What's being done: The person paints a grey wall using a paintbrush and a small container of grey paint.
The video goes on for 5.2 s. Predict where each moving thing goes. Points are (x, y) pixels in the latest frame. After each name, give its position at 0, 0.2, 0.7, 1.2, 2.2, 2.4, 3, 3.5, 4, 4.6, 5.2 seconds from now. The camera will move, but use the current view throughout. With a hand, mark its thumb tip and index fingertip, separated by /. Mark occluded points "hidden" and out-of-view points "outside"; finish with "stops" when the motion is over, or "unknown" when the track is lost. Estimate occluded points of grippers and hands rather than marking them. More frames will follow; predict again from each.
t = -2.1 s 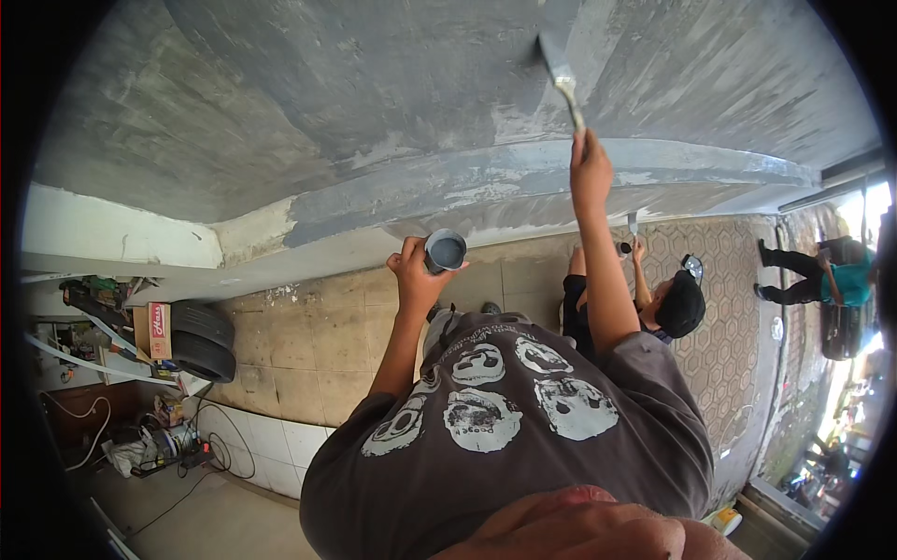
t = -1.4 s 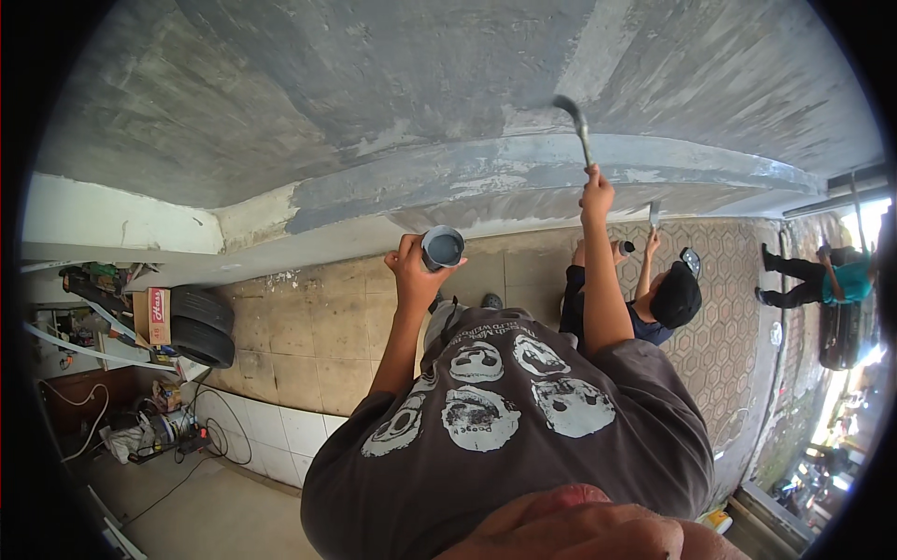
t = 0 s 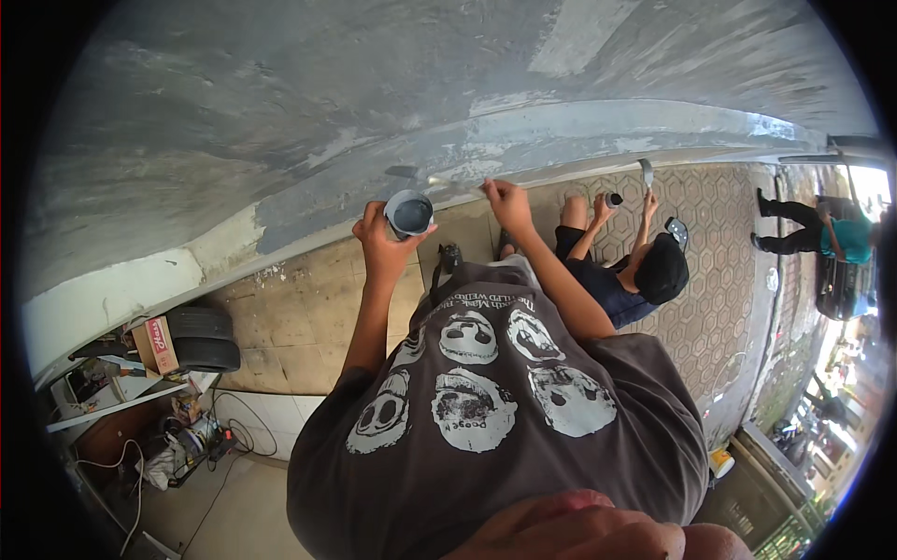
paintbrush with pale handle: (437, 179) (541, 135) (530, 134) (592, 144) (597, 135) (524, 132) (600, 125) (400, 184) (569, 163) (494, 132) (418, 185)
small cup of grey paint: (408, 216) (428, 213) (443, 222) (406, 248) (395, 259) (400, 255) (407, 245) (416, 240) (400, 253) (403, 245) (423, 226)
left hand: (433, 232)/(402, 211) (453, 225)/(422, 207) (469, 236)/(439, 217) (432, 256)/(402, 242) (421, 266)/(390, 253) (428, 263)/(396, 249) (433, 255)/(402, 241) (443, 251)/(409, 233) (425, 258)/(394, 247) (432, 255)/(397, 240) (449, 236)/(418, 217)
right hand: (490, 178)/(491, 183) (575, 164)/(565, 176) (533, 172)/(535, 180) (586, 165)/(583, 175) (592, 154)/(584, 163) (526, 157)/(519, 171) (598, 149)/(589, 161) (433, 206)/(444, 200) (553, 181)/(543, 192) (511, 169)/(518, 173) (462, 205)/(471, 200)

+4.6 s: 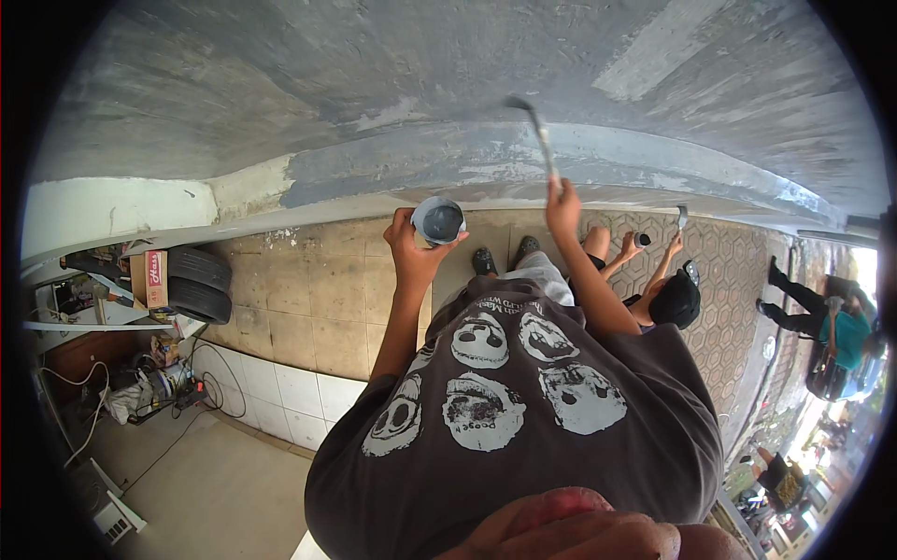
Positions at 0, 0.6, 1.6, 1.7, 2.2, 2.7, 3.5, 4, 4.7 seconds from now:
paintbrush with pale handle: (544, 139) (461, 170) (598, 159) (643, 105) (671, 75) (768, 85) (808, 103) (618, 170) (604, 128)
small cup of grey paint: (437, 221) (464, 206) (471, 209) stops
left hand: (464, 238)/(433, 215) (486, 222)/(461, 196) (496, 230)/(470, 199) (490, 227)/(464, 199) (499, 238)/(474, 208) (497, 238)/(473, 206) stops
right hand: (553, 177)/(558, 184) (499, 199)/(509, 198) (612, 196)/(613, 182) (659, 156)/(663, 138) (668, 148)/(680, 129) (754, 159)/(770, 146) (771, 177)/(788, 172) (628, 194)/(634, 188) (612, 178)/(619, 174)

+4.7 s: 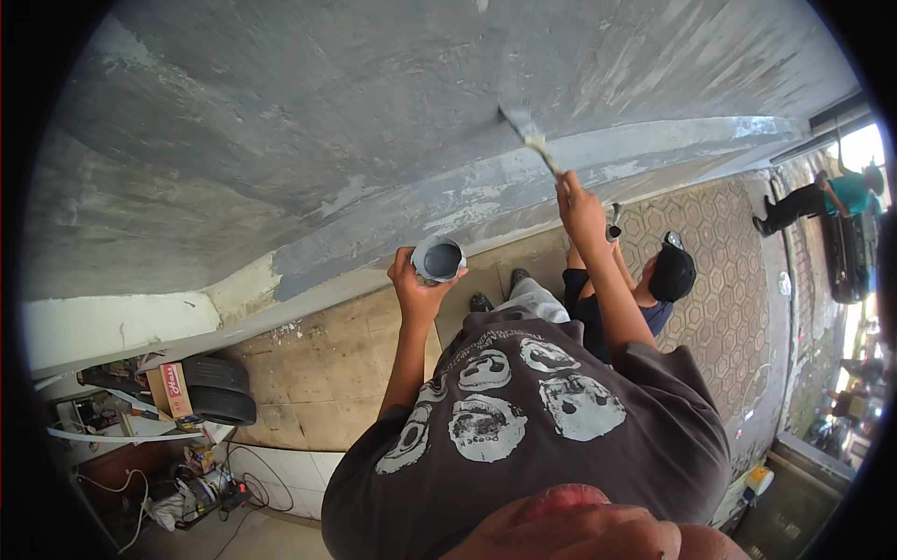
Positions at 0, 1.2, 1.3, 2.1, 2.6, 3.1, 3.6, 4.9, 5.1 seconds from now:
paintbrush with pale handle: (535, 144) (580, 91) (642, 79) (637, 79) (701, 84) (641, 45) (583, 155) (578, 168) (598, 102)
small cup of grey paint: (437, 260) (424, 261) (427, 259) (433, 255) (425, 262) (440, 253) (492, 237) (501, 243) (502, 242)
left hand: (465, 273)/(432, 254) (451, 270)/(419, 255) (455, 268)/(423, 252) (459, 265)/(428, 249) (454, 274)/(424, 256) (462, 261)/(435, 244) (519, 251)/(490, 229) (521, 253)/(495, 236) (527, 254)/(497, 235)
right hand: (558, 187)/(564, 181) (593, 156)/(591, 155) (620, 154)/(608, 150) (629, 150)/(620, 152) (677, 140)/(674, 144) (632, 93)/(631, 103) (595, 180)/(599, 192) (588, 193)/(593, 199) (614, 143)/(612, 159)

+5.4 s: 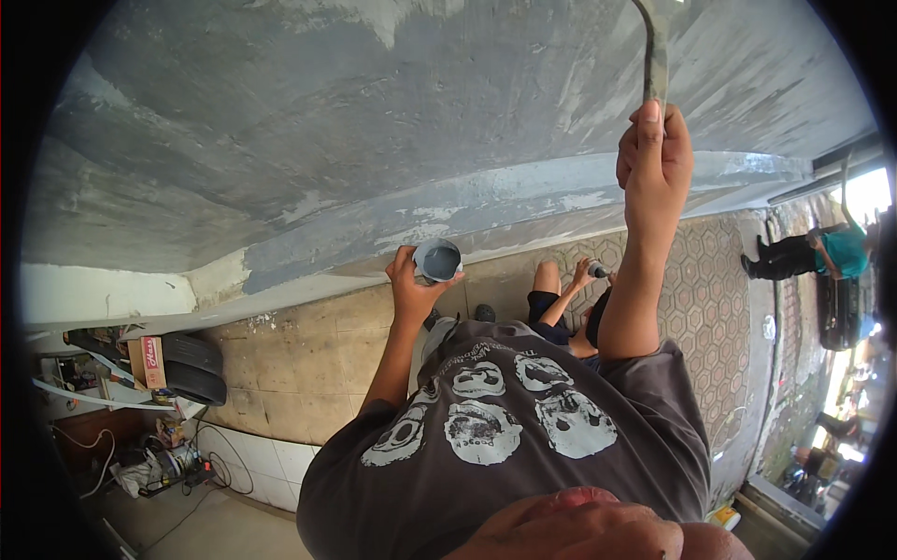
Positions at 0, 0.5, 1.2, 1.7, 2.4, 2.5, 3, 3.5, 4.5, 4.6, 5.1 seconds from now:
paintbrush with pale handle: (655, 21) (478, 201) (431, 254) (415, 258) (428, 257) (432, 258) (436, 265) (413, 245) (459, 243) (465, 234) outside
small cup of grey paint: (436, 262) (387, 242) (406, 249) (406, 251) (394, 259) (394, 262) (398, 264) (394, 260) (393, 250) (388, 247) (380, 253)
left hand: (461, 280)/(432, 255) (413, 252)/(373, 230) (418, 261)/(395, 230) (413, 264)/(394, 233) (405, 272)/(385, 242) (403, 275)/(384, 245) (409, 278)/(389, 248) (421, 269)/(382, 249) (410, 264)/(382, 237) (407, 261)/(377, 236) (404, 260)/(366, 245)
right hand: (653, 103)/(635, 128) (563, 217)/(566, 201) (503, 260)/(494, 239) (469, 263)/(467, 245) (486, 247)/(493, 229) (488, 248)/(495, 230) (494, 254)/(500, 231) (483, 245)/(487, 217) (532, 238)/(529, 214) (537, 233)/(535, 208) (567, 92)/(567, 50)

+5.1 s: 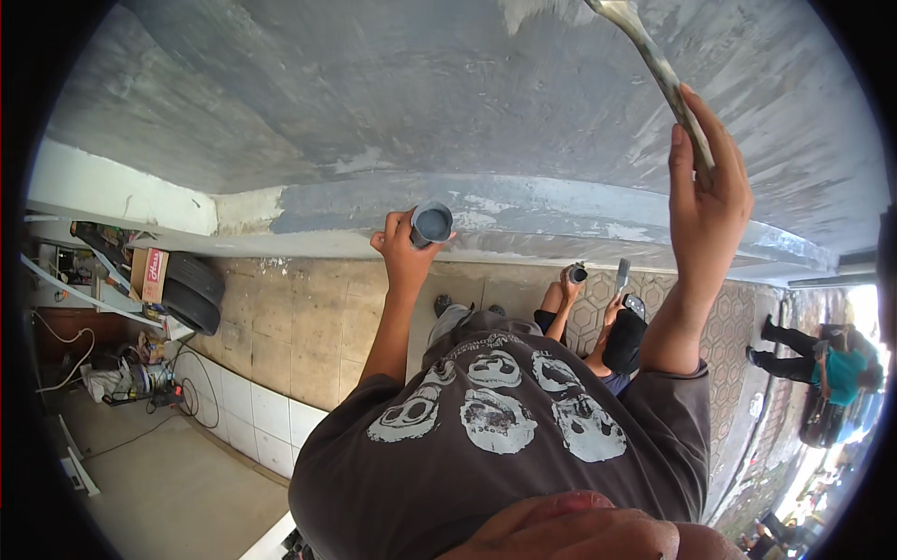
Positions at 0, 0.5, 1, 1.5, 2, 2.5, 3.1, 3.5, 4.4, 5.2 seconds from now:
paintbrush with pale handle: (626, 20) (527, 112) (800, 29) (561, 97) outside (795, 54) (627, 54) (709, 6) (631, 108) (707, 36)
small cup of grey paint: (430, 224) (432, 232) (439, 231) (431, 237) (432, 243) (427, 243) (424, 251) (426, 254) (430, 252) (432, 246)
left hand: (452, 237)/(420, 212) (455, 246)/(423, 221) (459, 246)/(428, 221) (451, 252)/(419, 226) (454, 256)/(423, 232) (448, 258)/(418, 234) (443, 265)/(413, 241) (449, 267)/(418, 242) stops
right hand: (674, 130)/(685, 94) (567, 171)/(560, 139) unknown

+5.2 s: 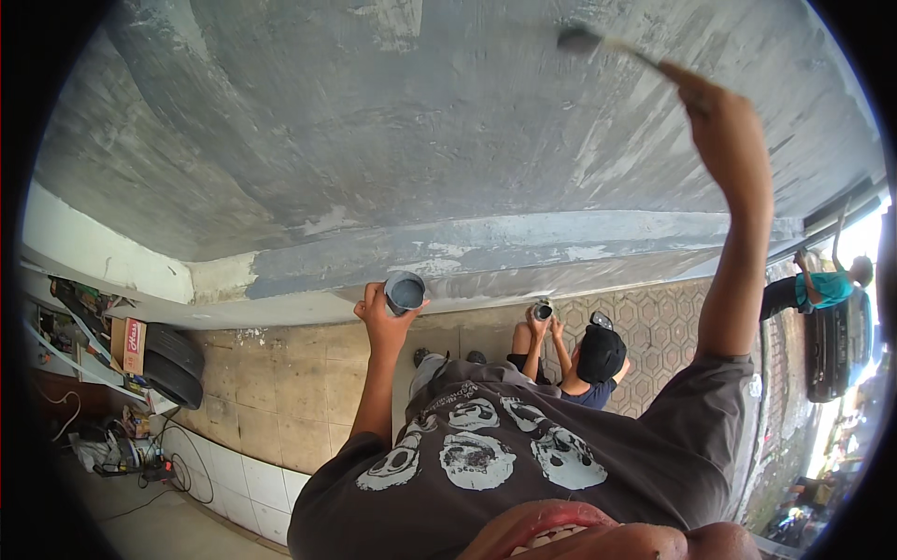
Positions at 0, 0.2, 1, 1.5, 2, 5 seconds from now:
paintbrush with pale handle: (617, 48) hidden (646, 30) (804, 66) (636, 91) hidden
small cup of grey paint: (404, 293) (411, 292) (414, 292) (413, 295) (421, 292) (355, 307)
left hand: (425, 304)/(393, 286) (431, 303)/(401, 286) (436, 304)/(407, 286) (437, 307)/(407, 287) (442, 306)/(414, 286) (375, 319)/(347, 301)
right hand: (692, 94)/(671, 64) (771, 53)/(768, 23) (706, 111)/(685, 80) (795, 82)/(800, 51) (700, 139)/(681, 110) unknown

